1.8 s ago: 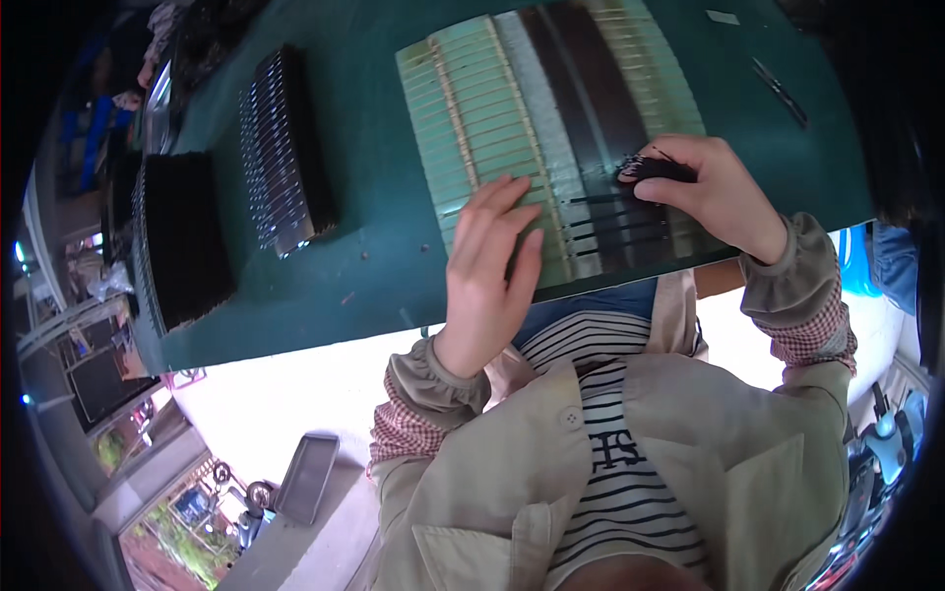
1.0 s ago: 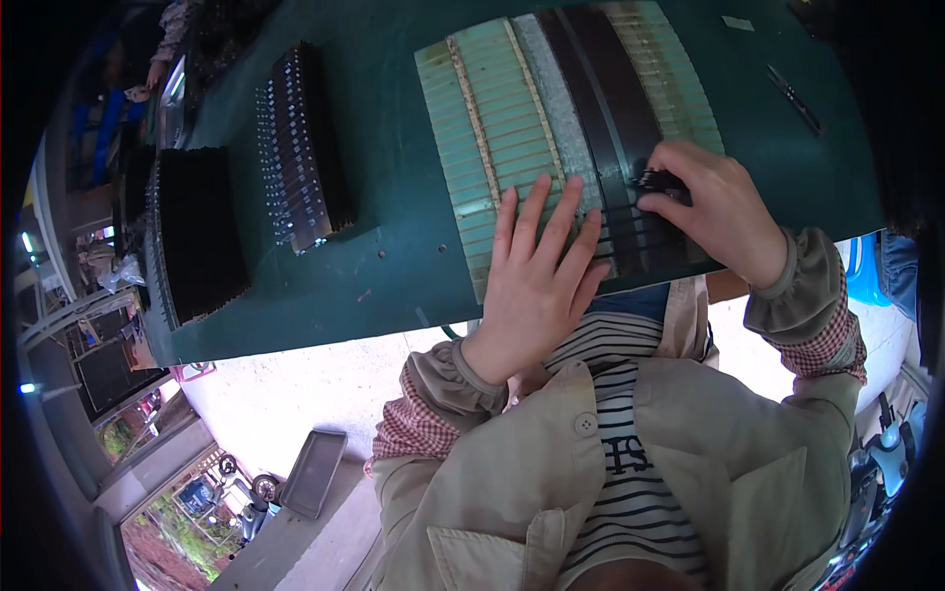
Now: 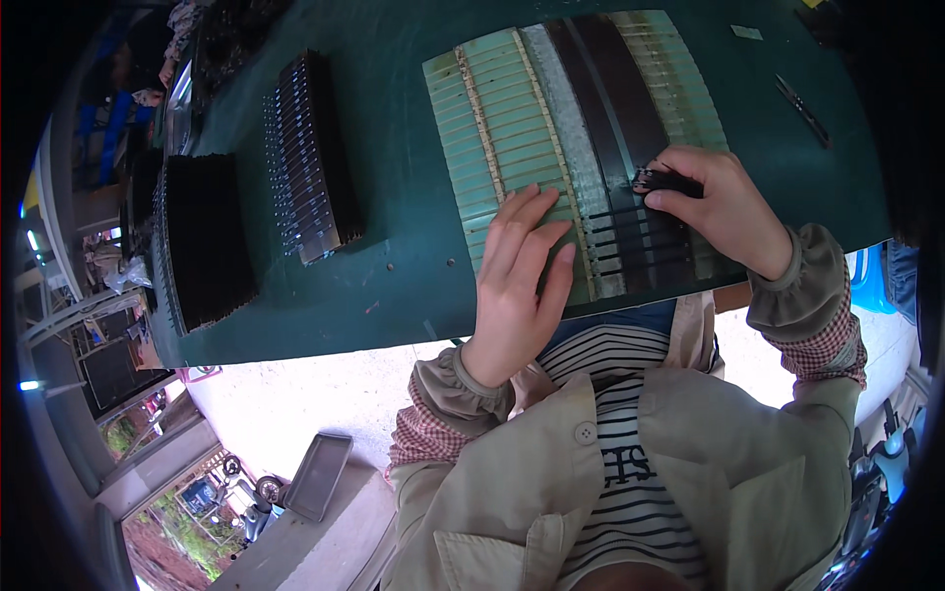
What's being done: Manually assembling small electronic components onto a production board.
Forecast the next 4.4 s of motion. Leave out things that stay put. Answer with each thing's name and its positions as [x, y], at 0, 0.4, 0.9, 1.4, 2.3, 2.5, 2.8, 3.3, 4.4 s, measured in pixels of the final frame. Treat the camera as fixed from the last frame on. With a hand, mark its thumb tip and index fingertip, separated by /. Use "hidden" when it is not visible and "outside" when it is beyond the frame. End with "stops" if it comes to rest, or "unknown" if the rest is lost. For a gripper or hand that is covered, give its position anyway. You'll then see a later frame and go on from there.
bundle of thin black components: [666, 182] [696, 167] [676, 164] [666, 168] [657, 171] [675, 168] [678, 147] [661, 155] [657, 152]
left hand: [567, 248]/[572, 221] [591, 253]/[596, 212] [566, 217]/[567, 202] [556, 231]/[561, 209] [618, 202]/[608, 191] [622, 205]/[616, 199] [592, 198]/[593, 190] [559, 218]/[566, 199] [597, 192]/[597, 175]
right hand: [654, 199]/[652, 178] [678, 181]/[680, 166] [659, 193]/[655, 177] [649, 189]/[645, 168] [650, 195]/[655, 192] [674, 186]/[663, 177] [672, 169]/[655, 154] [651, 173]/[643, 154] [642, 180]/[636, 168]

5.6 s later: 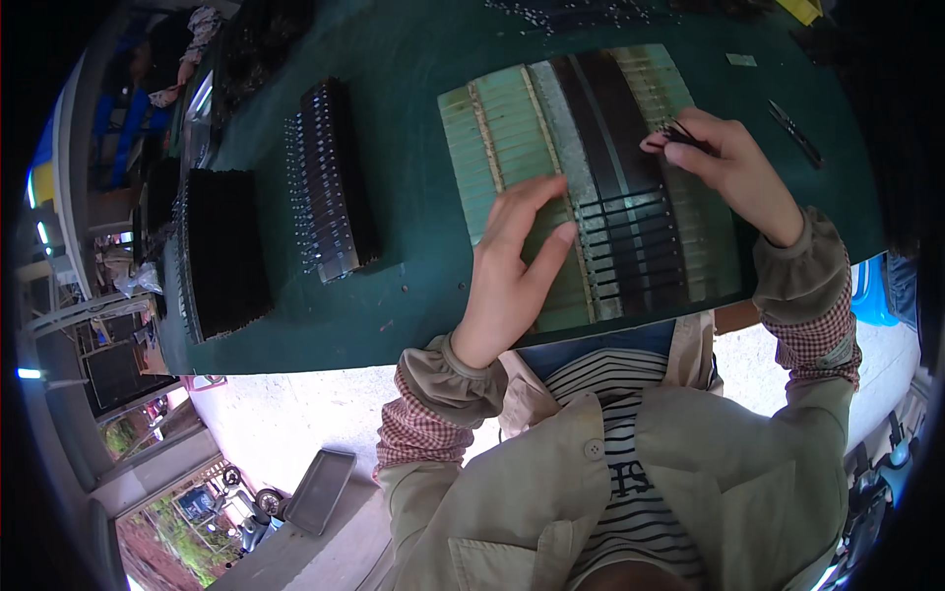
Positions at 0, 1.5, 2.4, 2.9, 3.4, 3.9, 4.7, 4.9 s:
bundle of thin black components: [684, 139] [657, 167] [668, 152] [666, 152] [681, 143] [641, 170] [635, 157] [597, 171]
left hand: [574, 231]/[572, 196] [555, 225]/[563, 196] [565, 198]/[568, 189] [549, 208]/[555, 192] [549, 220]/[566, 184] [603, 199]/[600, 198] [585, 190]/[588, 191] [575, 192]/[575, 195]
right hand: [660, 167]/[655, 152] [635, 187]/[631, 174] [646, 173]/[636, 166] [643, 171]/[636, 162] [666, 159]/[656, 144] [631, 189]/[632, 192] [637, 162]/[625, 168] [594, 190]/[594, 191]

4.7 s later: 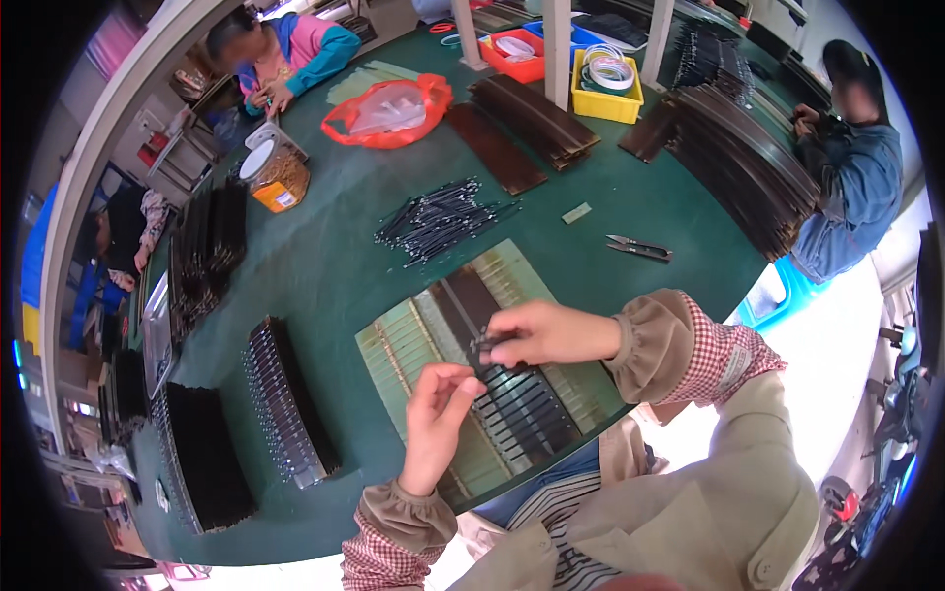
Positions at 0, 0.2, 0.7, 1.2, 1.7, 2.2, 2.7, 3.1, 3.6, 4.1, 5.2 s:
bundle of thin black components: [493, 341] [472, 360] [481, 352] [514, 313] [506, 328] [518, 303] [504, 315] [495, 319] [503, 317] [506, 304] [503, 329]
left hand: [465, 380]/[467, 379] [458, 383]/[460, 385] [439, 389]/[446, 391] [439, 387]/[438, 374] [449, 398]/[450, 378] [460, 395]/[457, 371] [440, 377]/[440, 369] [450, 376]/[452, 367] [441, 385]/[440, 371] [446, 384]/[444, 357] [478, 374]/[472, 374]
right hand: [494, 346]/[490, 350] [472, 376]/[475, 375] [479, 369]/[468, 362] [507, 335]/[499, 330] [502, 346]/[496, 336] [518, 318]/[514, 309] [496, 335]/[498, 332] [488, 338]/[487, 333] [495, 336]/[493, 327] [499, 315]/[500, 306] [509, 345]/[503, 342]

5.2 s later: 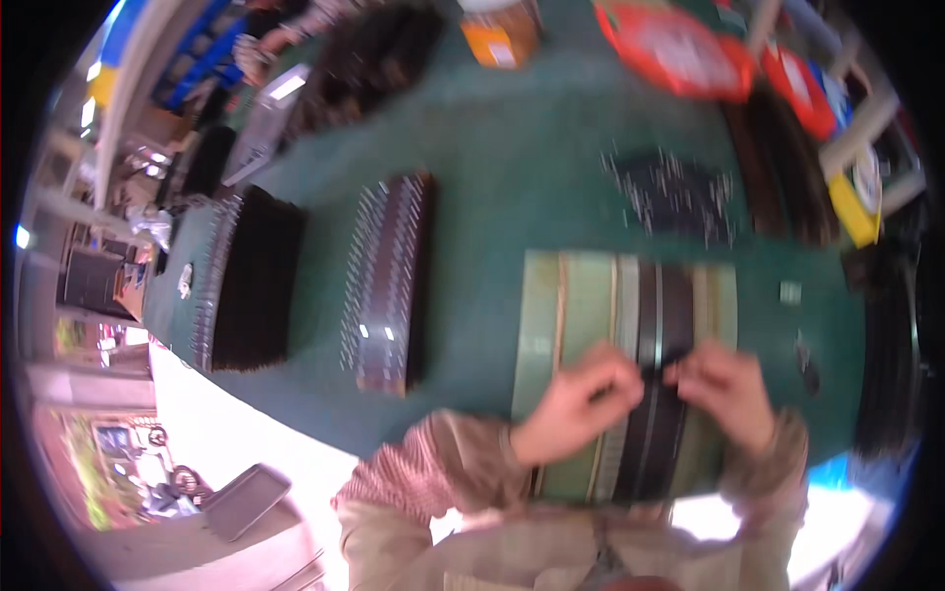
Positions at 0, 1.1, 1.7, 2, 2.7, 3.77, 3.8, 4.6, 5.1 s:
bundle of thin black components: [682, 366] [669, 342] [661, 349] [669, 335] [681, 324] [682, 321] [684, 320] [677, 314] [671, 303]
left hand: [633, 396]/[629, 393] [575, 370]/[614, 350] [626, 358]/[623, 351] [607, 355]/[610, 358] [583, 349]/[597, 334] [610, 341]/[617, 331] [606, 340]/[613, 328] [602, 352]/[623, 327] [619, 326]/[617, 320]
right hand: [676, 386]/[672, 377] [657, 347]/[658, 332] [647, 366]/[642, 358] [651, 354]/[645, 342] [663, 335]/[663, 326] [673, 338]/[671, 334] [673, 334]/[670, 330] [667, 317]/[672, 306] [667, 323]/[659, 314]

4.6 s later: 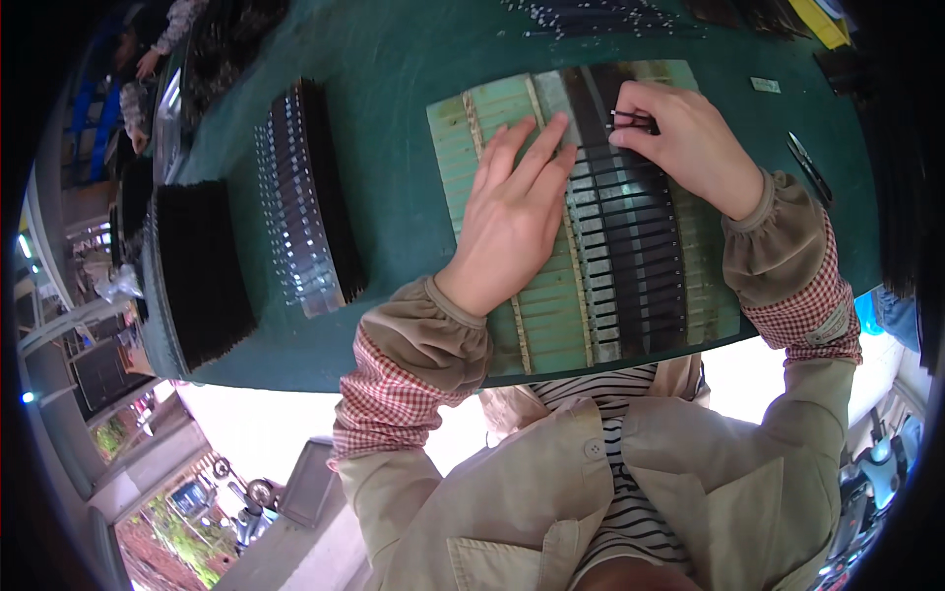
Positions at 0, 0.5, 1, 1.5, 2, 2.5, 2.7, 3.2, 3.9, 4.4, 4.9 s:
bundle of thin black components: [633, 120] [613, 100] [631, 103] [650, 76] hidden hidden hidden hidden hidden hidden hidden
left hand: [554, 181]/[567, 146] [558, 143]/[555, 138] [528, 158]/[537, 133] [553, 143]/[557, 116] [549, 125]/[538, 124] [538, 120]/[529, 119] [533, 115]/[526, 118] [521, 133]/[526, 119] [525, 143]/[540, 119] [527, 144]/[536, 109] [531, 146]/[539, 118]
right hand: [622, 126]/[624, 113] [616, 124]/[604, 119] [617, 117]/[611, 111] [637, 89]/[619, 72] [619, 103]/[606, 97] [611, 101]/[599, 91] [607, 106]/[595, 93] [618, 105]/[609, 93] [612, 108]/[606, 94] [665, 22]/[667, 16] [597, 17]/[596, 4]

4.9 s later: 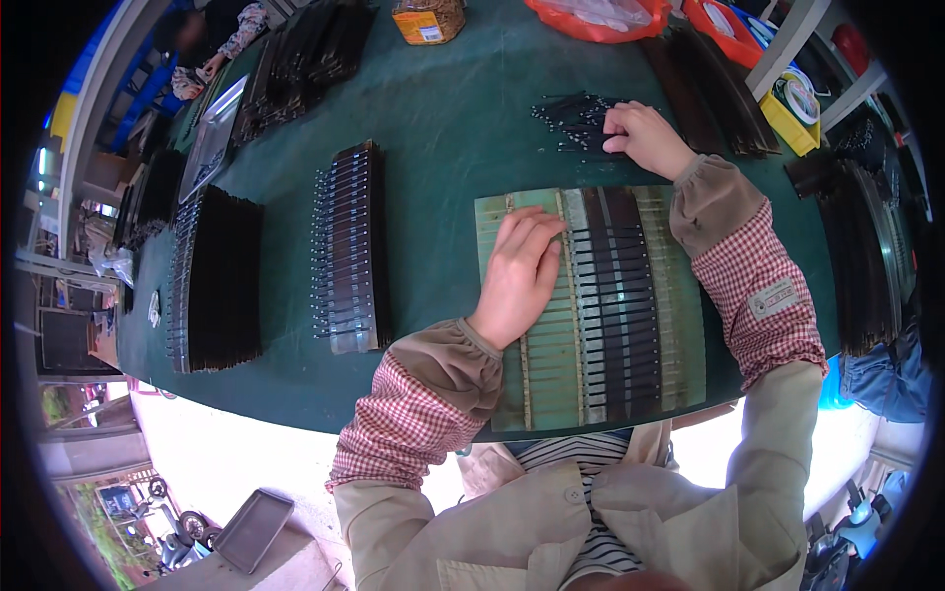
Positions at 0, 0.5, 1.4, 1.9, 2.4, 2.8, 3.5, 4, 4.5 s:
small bunch of thin black components: [602, 121] [617, 121] [717, 156] [686, 171] [626, 209] [626, 198] [620, 200] [616, 201] [618, 191]
left hand: [552, 247]/[563, 226] [548, 243]/[556, 223] [550, 242]/[558, 223] [567, 239]/[569, 225] [586, 230]/[583, 232] [544, 234]/[550, 220] [544, 236]/[549, 222] [552, 244]/[573, 224] [575, 212]/[579, 207]
right hand: [612, 145]/[614, 134] [625, 130]/[622, 122] [710, 150]/[698, 148] [680, 173]/[665, 176] [617, 227]/[615, 233] [615, 209]/[614, 207] unknown

